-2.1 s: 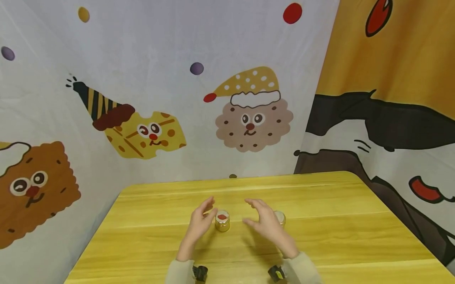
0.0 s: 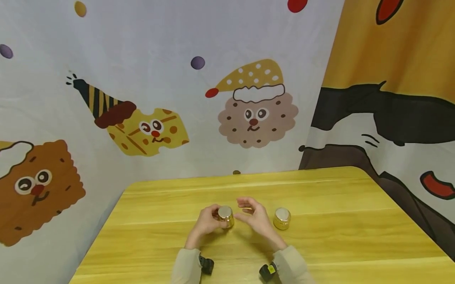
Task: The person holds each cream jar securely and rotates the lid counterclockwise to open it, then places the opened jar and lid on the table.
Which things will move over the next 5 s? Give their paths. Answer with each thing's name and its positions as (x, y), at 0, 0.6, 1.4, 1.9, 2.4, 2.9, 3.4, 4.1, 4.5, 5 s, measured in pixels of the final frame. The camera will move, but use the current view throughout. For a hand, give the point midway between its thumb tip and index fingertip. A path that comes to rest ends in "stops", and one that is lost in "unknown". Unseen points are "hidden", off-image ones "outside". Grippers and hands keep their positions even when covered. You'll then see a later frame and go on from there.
gold cream jar with white inner cap: (226, 219) (231, 208) (242, 202) (247, 204) stops
gold lid with white lining: (225, 213) (231, 201) (243, 195) (248, 196) stops
left hand: (228, 220) (235, 209) (246, 203) (250, 205) stops
right hand: (237, 208) (241, 199) (246, 195) stops

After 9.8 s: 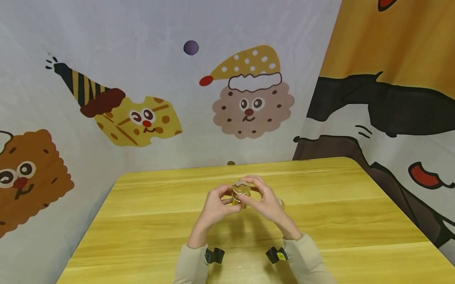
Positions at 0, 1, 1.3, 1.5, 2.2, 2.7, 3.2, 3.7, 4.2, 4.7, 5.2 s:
gold cream jar with white inner cap: (240, 197) (229, 197) (223, 197) (221, 197) (216, 199) stops
gold lid with white lining: (241, 189) (252, 186) (260, 186) (266, 187) (286, 193) (297, 197) (303, 199) (306, 200) (309, 201) (310, 204) (310, 209)
left hand: (244, 198) (230, 199) (225, 198) (223, 199) (218, 201) stops
right hand: (241, 190) (252, 187) (260, 188) (266, 188) (287, 196) (297, 198) (304, 201) (305, 202) (311, 203) (310, 206) (309, 211)

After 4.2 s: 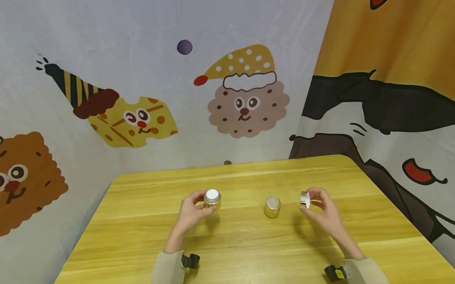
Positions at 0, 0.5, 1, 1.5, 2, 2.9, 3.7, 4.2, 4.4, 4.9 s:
gold cream jar with white inner cap: (213, 200) (213, 199) (213, 200) (213, 200) (213, 200) (212, 201) (212, 203) (210, 206) (210, 207) (209, 210)
gold lid with white lining: (305, 200) (306, 203) (306, 208) (306, 212) (304, 216) (305, 220) stops
right hand: (307, 201) (306, 204) (305, 209) (304, 213) (303, 218) (304, 224) stops

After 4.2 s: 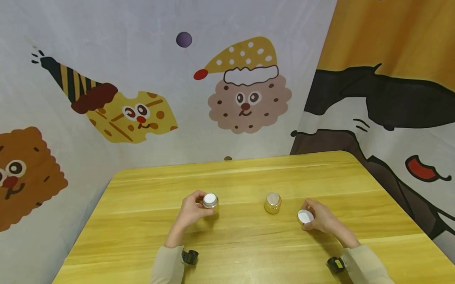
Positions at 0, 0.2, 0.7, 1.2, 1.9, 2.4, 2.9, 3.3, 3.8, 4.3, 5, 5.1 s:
left hand: (212, 206) (212, 207) (211, 210) (210, 213) (209, 214) (210, 214) (212, 212) (214, 204) (224, 199) (238, 197) (258, 198) (260, 198)

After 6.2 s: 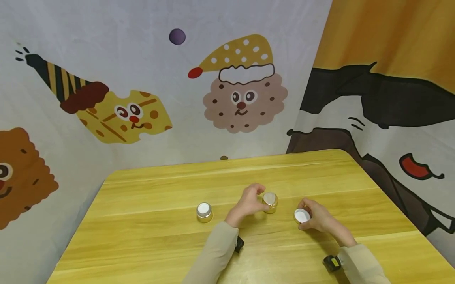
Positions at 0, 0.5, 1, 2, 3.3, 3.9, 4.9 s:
gold cream jar with gold lid: (269, 203) (270, 202) (271, 202) (269, 202) (260, 191) (252, 190) (246, 189)
left hand: (269, 200) (273, 203) (274, 204) (272, 206) (263, 195) (255, 194) (248, 194)
right hand: (301, 222) (300, 222) (300, 221) (300, 221) (300, 221) (301, 221) (296, 205)

